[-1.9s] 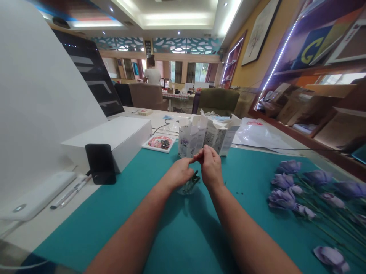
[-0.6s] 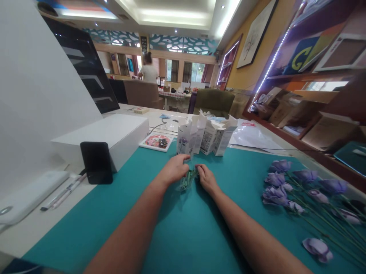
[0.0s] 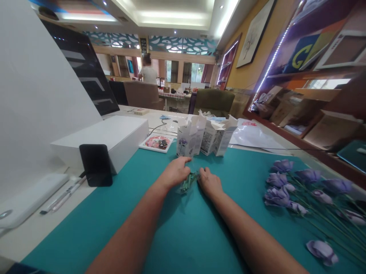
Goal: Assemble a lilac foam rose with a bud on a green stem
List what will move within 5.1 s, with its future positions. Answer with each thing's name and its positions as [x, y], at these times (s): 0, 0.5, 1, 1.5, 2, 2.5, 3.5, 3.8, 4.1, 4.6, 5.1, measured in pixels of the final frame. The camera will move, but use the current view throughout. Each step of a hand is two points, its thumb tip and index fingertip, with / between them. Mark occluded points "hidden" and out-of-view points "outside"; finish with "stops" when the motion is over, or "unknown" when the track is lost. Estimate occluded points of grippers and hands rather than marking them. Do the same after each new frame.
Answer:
right hand: [198, 176]/[199, 175] [200, 175]/[200, 176] [207, 153]/[206, 160] [202, 163]/[201, 166] [199, 177]/[199, 176] [208, 188]/[205, 185] [210, 184]/[203, 183] [213, 180]/[209, 179] [202, 171]/[197, 169] [215, 187]/[209, 185] [214, 186]/[207, 187]

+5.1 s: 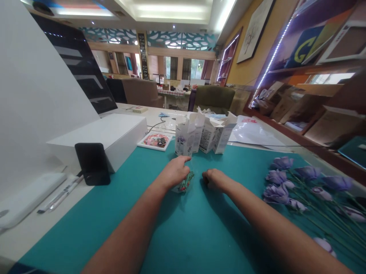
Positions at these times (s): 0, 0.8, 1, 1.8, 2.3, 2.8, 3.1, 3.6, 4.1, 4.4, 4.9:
clear plastic bag of green parts: [184, 183] [183, 183] [183, 182] [183, 184] [187, 182] [192, 179] [198, 183] [231, 152] [210, 120] [198, 131] [186, 136]
white carton with purple flower print: [184, 139] [184, 139] [184, 139] [184, 139] [184, 139] [184, 139] [184, 139] [186, 141] [187, 142] [182, 152] [186, 163]
left hand: [185, 169]/[190, 158] [185, 169]/[193, 161] [183, 168]/[190, 158] [184, 169]/[190, 158] [182, 172]/[194, 160] [187, 170]/[189, 166] [196, 160]/[195, 163] [189, 135]/[180, 112] [180, 139]/[184, 137] [182, 146]/[184, 147] [182, 158]/[185, 154]
right hand: [213, 184]/[206, 185] [196, 167]/[192, 165] [209, 171]/[205, 172] [208, 172]/[207, 174] [198, 176]/[194, 162] [199, 170]/[204, 170] [202, 181]/[198, 179] [235, 150]/[232, 149] [215, 118]/[212, 118] [201, 127]/[197, 129] [194, 139]/[185, 133]

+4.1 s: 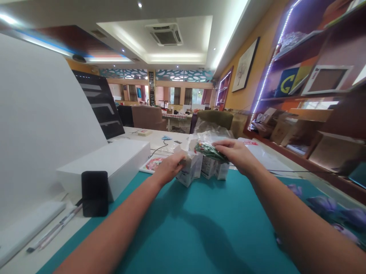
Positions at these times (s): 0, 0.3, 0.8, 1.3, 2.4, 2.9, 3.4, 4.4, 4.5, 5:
clear plastic bag of green parts: [209, 149] [198, 160] [187, 165] [183, 164] [176, 167] hidden hidden hidden hidden hidden
white carton with purple flower print: [189, 169] [184, 179] [188, 191] [188, 192] [185, 193] [185, 193] [184, 189] [137, 171] [137, 171] [136, 176]
open white carton: [198, 159] [198, 159] [198, 159] [198, 159] [198, 159] [198, 159] [198, 159] [196, 159] [196, 158] [158, 144]
left hand: [182, 166]/[186, 164] [184, 174]/[186, 176] [184, 187]/[187, 184] [190, 186]/[191, 180] [182, 182]/[184, 185] [180, 182]/[183, 181] [175, 178]/[179, 175] [139, 160]/[135, 154] [137, 160]/[135, 153] [138, 147]/[137, 132]
right hand: [214, 148]/[211, 148] [201, 156]/[198, 158] [195, 168]/[187, 161] [192, 164]/[190, 160] [191, 172]/[182, 169] unknown

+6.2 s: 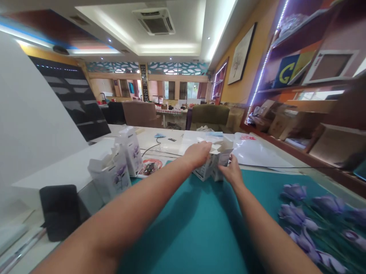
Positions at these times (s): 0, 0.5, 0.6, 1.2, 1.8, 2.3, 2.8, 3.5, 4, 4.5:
white carton with black print: [204, 165] [181, 149] [166, 151] [137, 163] [135, 151] [146, 163] stops
white carton with gray panel: [223, 161] [212, 152] [201, 154] [164, 169] [138, 178] [125, 185] [128, 182] stops
small black card with white print: [190, 169] [190, 169] [190, 169] [190, 169] [190, 169] [190, 169] [192, 167] [178, 179] [166, 133] hidden
left hand: [208, 154]/[210, 148] [179, 143]/[179, 143] [163, 141]/[164, 142] [134, 153]/[140, 151] [121, 158]/[133, 153] [122, 173]/[128, 150] [98, 171]/[104, 146] outside outside outside
right hand: [218, 163]/[227, 155] [207, 159]/[215, 157] [196, 160]/[205, 158] [160, 176]/[170, 171] [125, 196]/[143, 178] [128, 204]/[137, 183] [180, 171]/[184, 168] [175, 181]/[179, 179] [158, 141]/[166, 123] unknown

